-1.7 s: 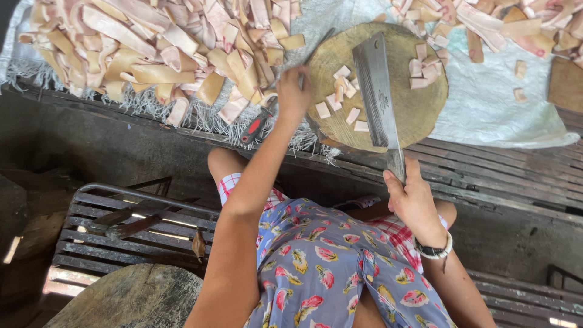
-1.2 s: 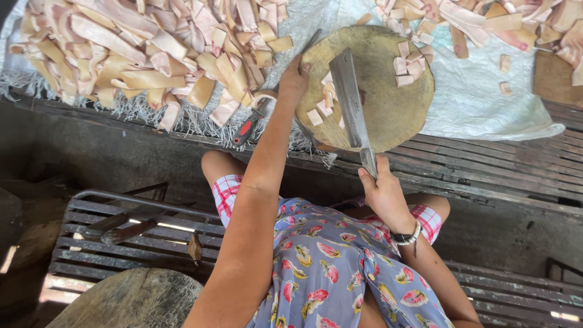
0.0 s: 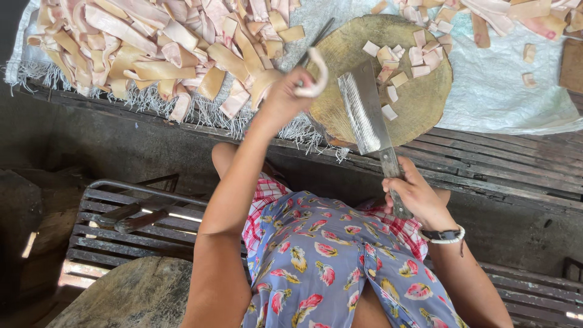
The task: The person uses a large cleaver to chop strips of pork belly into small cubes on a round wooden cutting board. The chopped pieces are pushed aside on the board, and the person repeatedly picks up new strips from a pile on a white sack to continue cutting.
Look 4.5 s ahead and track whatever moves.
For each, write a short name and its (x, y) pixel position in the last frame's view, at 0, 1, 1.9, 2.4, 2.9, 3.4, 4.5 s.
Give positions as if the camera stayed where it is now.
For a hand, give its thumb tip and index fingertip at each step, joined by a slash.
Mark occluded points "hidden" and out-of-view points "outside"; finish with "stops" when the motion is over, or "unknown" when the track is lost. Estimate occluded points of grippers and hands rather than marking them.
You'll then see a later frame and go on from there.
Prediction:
large steel cleaver: (368, 117) (373, 107) (385, 95) (387, 88) (378, 99) (377, 113) (359, 134)
pork belly strip: (319, 80) (331, 117) (334, 118) (332, 119) (332, 119) (331, 121) (336, 122)
left hand: (314, 101)/(309, 91) (311, 135)/(314, 130) (314, 132)/(317, 128) (316, 132)/(319, 127) (316, 131)/(322, 119) (315, 132)/(320, 126) (341, 125)/(329, 110)
right hand: (386, 181)/(386, 162) (392, 182)/(406, 161) (388, 182)/(404, 165) (398, 181)/(410, 163) (396, 182)/(408, 165) (393, 180)/(403, 167) (381, 196)/(394, 185)

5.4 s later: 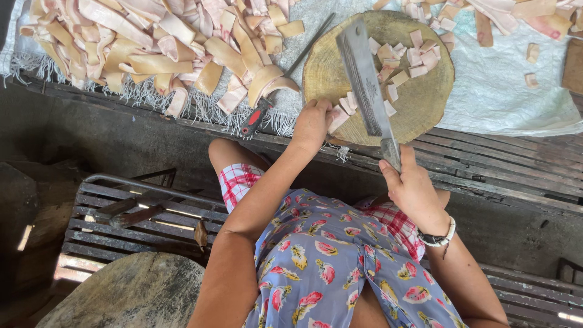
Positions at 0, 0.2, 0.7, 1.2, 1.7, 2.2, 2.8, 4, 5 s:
large steel cleaver: (367, 89) (373, 82) (353, 134) (359, 109) (347, 122) (377, 113) (368, 112) (370, 104) (351, 127)
pork belly strip: (336, 118) (335, 119) (330, 127) (332, 115) (327, 115) (326, 104) hidden hidden hidden
pork belly strip: (262, 78) (262, 78) (262, 78) (262, 78) (262, 78) (262, 78) (264, 81) (322, 119) (319, 118)
left hand: (333, 117)/(329, 108) (319, 102)/(319, 97) (320, 128)/(312, 116) (331, 127)/(327, 112) (319, 121)/(313, 111) (307, 104)/(314, 87) (263, 90)/(261, 73) (313, 123)/(311, 117) (309, 123)/(308, 116)
right hand: (381, 164)/(393, 149) (390, 166)/(402, 149) (385, 185)/(397, 171) (380, 177)/(391, 164) (374, 182)/(386, 171) (395, 179)/(405, 171) (384, 172)/(393, 162) (391, 179)/(405, 164) (383, 186)/(396, 169)

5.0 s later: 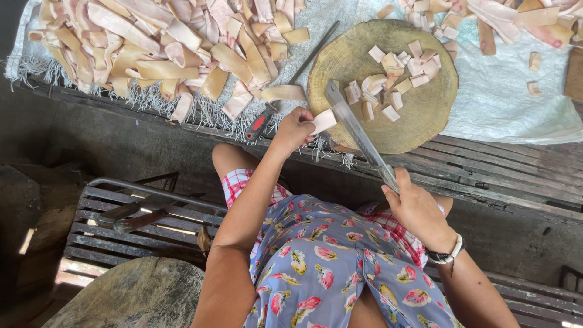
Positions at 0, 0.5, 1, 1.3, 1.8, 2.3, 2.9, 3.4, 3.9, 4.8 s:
large steel cleaver: (354, 130) (372, 99) (371, 111) (350, 134) (368, 95) (362, 107) (347, 126) (346, 123) (374, 115) (365, 140)
pork belly strip: (283, 93) (283, 93) (283, 93) (283, 93) (283, 93) (283, 93) (283, 93) (288, 93) (314, 98) (325, 127)
left hand: (313, 126)/(311, 119) (319, 124)/(314, 115) (317, 125)/(312, 116) (317, 125)/(312, 115) (318, 125)/(311, 115) (324, 123)/(318, 113) (322, 125)/(317, 119) (276, 98)/(280, 80) (307, 103)/(306, 97) (313, 131)/(309, 121)
right hand: (385, 189)/(398, 173) (391, 180)/(404, 165) (390, 182)/(400, 171) (376, 188)/(391, 177) (383, 185)/(396, 171) (385, 179)/(398, 164) (375, 187)/(381, 175) (376, 182)/(384, 166) (385, 184)/(391, 162) (389, 197)/(398, 183)

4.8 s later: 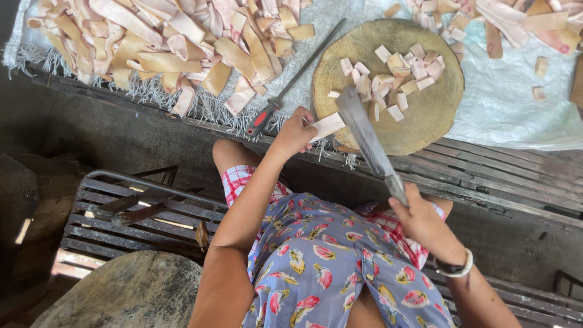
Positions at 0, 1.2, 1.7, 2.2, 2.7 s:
large steel cleaver: (366, 138) (357, 122) (356, 129) (349, 123) (357, 137)
pork belly strip: (326, 126) (325, 114) (323, 116) (329, 121) (310, 93)
left hand: (313, 130)/(309, 119) (315, 125)/(309, 109) (310, 121)/(303, 107) (324, 133)/(322, 126) (299, 88)/(301, 83)
right hand: (390, 196)/(399, 182) (384, 188)/(393, 173) (385, 195)/(395, 181) (373, 184)/(385, 174) (387, 197)/(396, 190)

